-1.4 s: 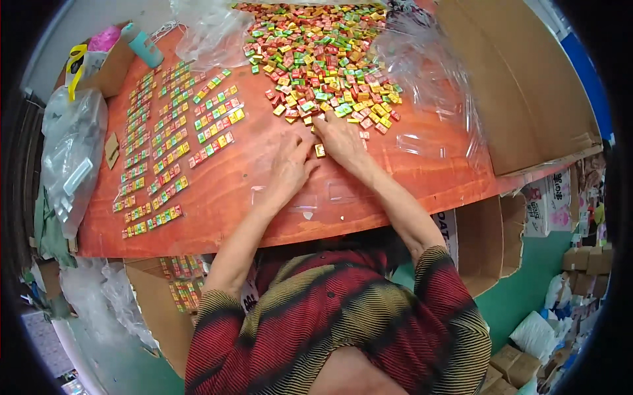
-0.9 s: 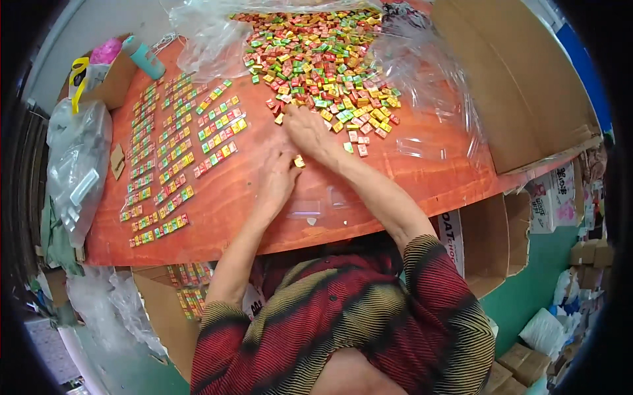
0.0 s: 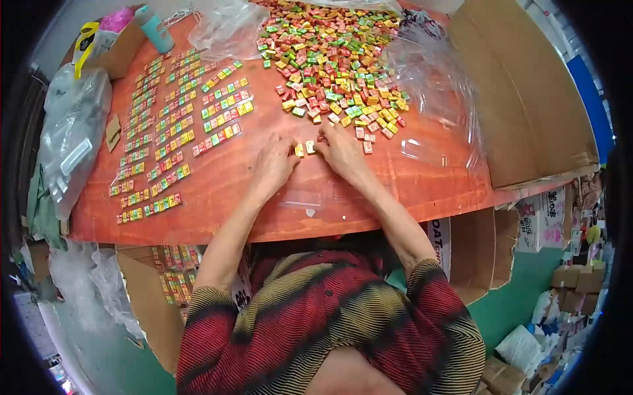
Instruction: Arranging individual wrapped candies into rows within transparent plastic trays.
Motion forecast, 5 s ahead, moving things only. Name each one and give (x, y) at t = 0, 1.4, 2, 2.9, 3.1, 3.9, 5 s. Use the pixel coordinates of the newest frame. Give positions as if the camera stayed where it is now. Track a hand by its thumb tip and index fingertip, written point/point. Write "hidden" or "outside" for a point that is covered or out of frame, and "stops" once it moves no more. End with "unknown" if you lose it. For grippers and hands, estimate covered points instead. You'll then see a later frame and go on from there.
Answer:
yellow wrapped candy: (310, 147) (317, 153) (324, 152) (325, 153) (324, 153) (329, 153) (330, 153)
red wrapped candy: hidden (305, 154) hidden hidden hidden (322, 151) (322, 151)
green wrapped candy: (358, 145) (358, 145) (358, 145) (358, 145) (358, 145) (341, 150) (339, 151)
red wrapped candy: (368, 147) hidden (367, 148) (350, 153) (350, 153) hidden (347, 153)
left hand: (297, 159)/(296, 147) (307, 167)/(305, 143) (319, 163)/(322, 146) (322, 162)/(322, 147) (322, 162)/(322, 147) (320, 166)/(327, 143) (309, 164)/(310, 139)
right hand: (320, 145)/(328, 134) (333, 150)/(335, 138) (367, 151)/(369, 142) (364, 148)/(368, 145) (360, 150)/(366, 149) unknown

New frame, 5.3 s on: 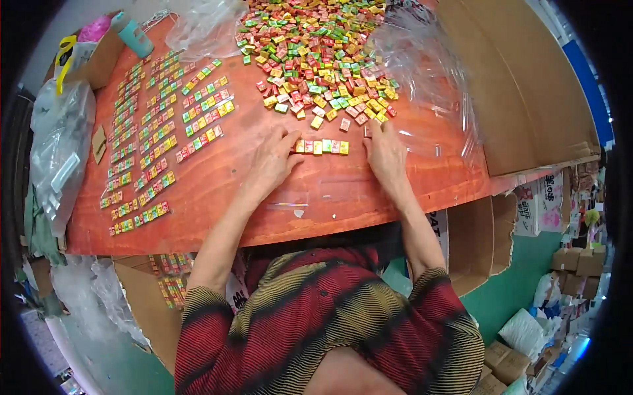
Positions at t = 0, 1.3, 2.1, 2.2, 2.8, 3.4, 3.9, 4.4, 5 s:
clear plastic tray: (282, 195) (267, 194) (215, 190) (208, 187) stops
clear plastic tray: (350, 188) (350, 188) (350, 188) (351, 187) (320, 193) stops
yellow wrapped candy: (318, 147) (269, 193) hidden hidden hidden hidden hidden hidden hidden
red wrapped candy: (309, 146) (262, 193) hidden hidden hidden hidden hidden hidden hidden
green wrapped candy: (326, 145) (279, 192) hidden hidden hidden hidden hidden hidden hidden
yellow wrapped candy: hidden hidden hidden hidden hidden (279, 138) (265, 142) hidden hidden
left hand: (302, 160)/(301, 135) (271, 218)/(261, 181) (225, 203)/(210, 178) (222, 199)/(207, 176) (288, 114)/(288, 99) (279, 144)/(279, 128) (271, 149)/(268, 133) (280, 143)/(276, 130) (275, 146)/(271, 131)
right hand: (364, 145)/(368, 126) (289, 236)/(286, 195) (301, 200)/(296, 172) (332, 195)/(331, 170) (302, 119)/(300, 108) (298, 127)/(293, 119) (307, 133)/(308, 127) (291, 129)/(288, 120) (282, 126)/(284, 123)

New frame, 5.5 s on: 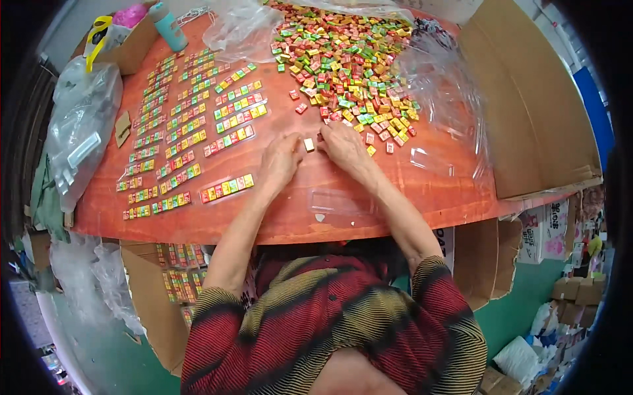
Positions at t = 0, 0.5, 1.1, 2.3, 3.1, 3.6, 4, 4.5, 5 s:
yellow wrapped candy: (309, 144) (307, 147) (327, 152) (337, 154) (341, 154) hidden hidden hidden hidden
green wrapped candy: hidden hidden (336, 151) (349, 154) (349, 154) (343, 157) (348, 158) (339, 162) (340, 160)
yellow wrapped candy: hidden hidden hidden hidden (370, 142) (365, 152) (362, 160) stops
left hand: (301, 160)/(302, 138) (307, 160)/(306, 134) (326, 162)/(325, 147) (342, 164)/(340, 148) (339, 167)/(338, 146) (341, 168)/(342, 151) (343, 170)/(345, 153) (333, 169)/(342, 153) (334, 168)/(342, 152)
right hand: (322, 143)/(327, 139) (313, 151)/(315, 139) (339, 159)/(343, 150) (354, 137)/(364, 140) (372, 148)/(380, 146) (365, 164)/(364, 159) (386, 158)/(385, 150) (348, 173)/(348, 154) (361, 174)/(364, 154)

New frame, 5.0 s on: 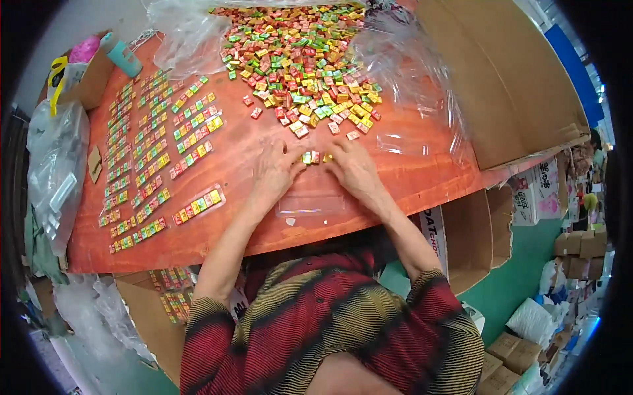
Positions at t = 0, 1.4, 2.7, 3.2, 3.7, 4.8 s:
clear plastic tray: (198, 205) (198, 205) (190, 180) (197, 175) stops
clear plastic tray: (311, 204) (307, 206) (208, 195) stops
clear plastic tray: (403, 146) (403, 146) (403, 146) (343, 167) (294, 169) (294, 169)
green wrapped candy: (307, 158) (313, 206) hidden hidden hidden hidden
red wrapped candy: (315, 157) (321, 205) hidden hidden hidden hidden
yellow wrapped candy: (327, 158) (330, 206) hidden hidden hidden hidden
left hand: (302, 167)/(307, 150) (310, 230)/(300, 200) (218, 206)/(198, 183) (280, 213)/(270, 183) (312, 202)/(312, 178) (282, 193)/(284, 173)
right hand: (330, 168)/(330, 148) (327, 241)/(336, 204) (271, 205)/(264, 174) (373, 181)/(372, 165) (427, 140)/(437, 134) (312, 252)/(307, 236)

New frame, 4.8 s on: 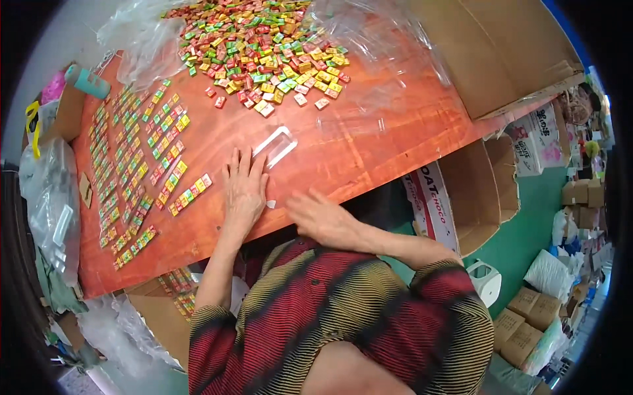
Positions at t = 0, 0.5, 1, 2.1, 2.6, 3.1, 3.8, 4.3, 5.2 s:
clear plastic tray: (272, 148) (272, 148) (272, 148) (259, 172) (254, 169) (250, 166) (254, 175) stops
clear plastic tray: (351, 126) (351, 126) (351, 126) (319, 153) (326, 150) (335, 144) (335, 144) (335, 144) (347, 150)
clear plastic tray: (378, 96) (378, 96) (378, 96) (378, 96) (378, 96) (377, 94) (377, 129) (379, 124) (390, 114)
left hand: (266, 175)/(264, 154) (256, 171)/(255, 150) (214, 193)/(188, 178) (262, 189)/(261, 172) (250, 188)/(249, 173) (276, 175)/(272, 155) (283, 180)/(281, 163) (317, 177)/(307, 145) (355, 184)/(358, 165)
right hand: (305, 229)/(297, 214) (294, 239)/(291, 226) (320, 163)/(313, 142) (323, 168)/(320, 157) (309, 174)/(306, 165) (380, 115)/(376, 97) (385, 140)/(386, 135) (397, 136)/(393, 131) (409, 116)/(405, 104)

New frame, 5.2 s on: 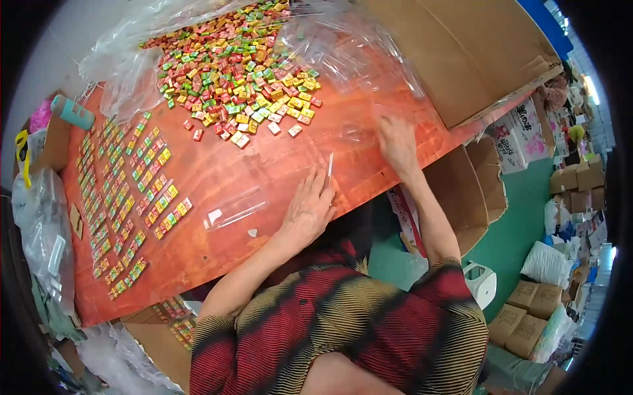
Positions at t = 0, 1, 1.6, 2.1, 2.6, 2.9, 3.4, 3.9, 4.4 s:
clear plastic tray: (235, 208) (238, 205) (250, 201) (258, 201) stops
clear plastic tray: (363, 133) (375, 142) stops
yellow wrapped candy: hidden hidden hidden hidden hidden (261, 142) (263, 141) (253, 152) (258, 150)
left hand: (333, 207)/(334, 188) (254, 216)/(245, 193) (271, 209)/(256, 184) (252, 183)/(238, 161) (239, 160)/(233, 140) (227, 167)/(221, 146) (228, 167)/(226, 160) (234, 171)/(229, 160) (231, 175)/(227, 161)
right hand: (382, 133)/(378, 122) (370, 149)/(369, 143) (360, 165)/(360, 152) (328, 165)/(312, 151) (261, 151)/(250, 144) (266, 144)/(258, 137) (266, 114)/(268, 114) (251, 146)/(253, 143) (261, 156)/(260, 148)

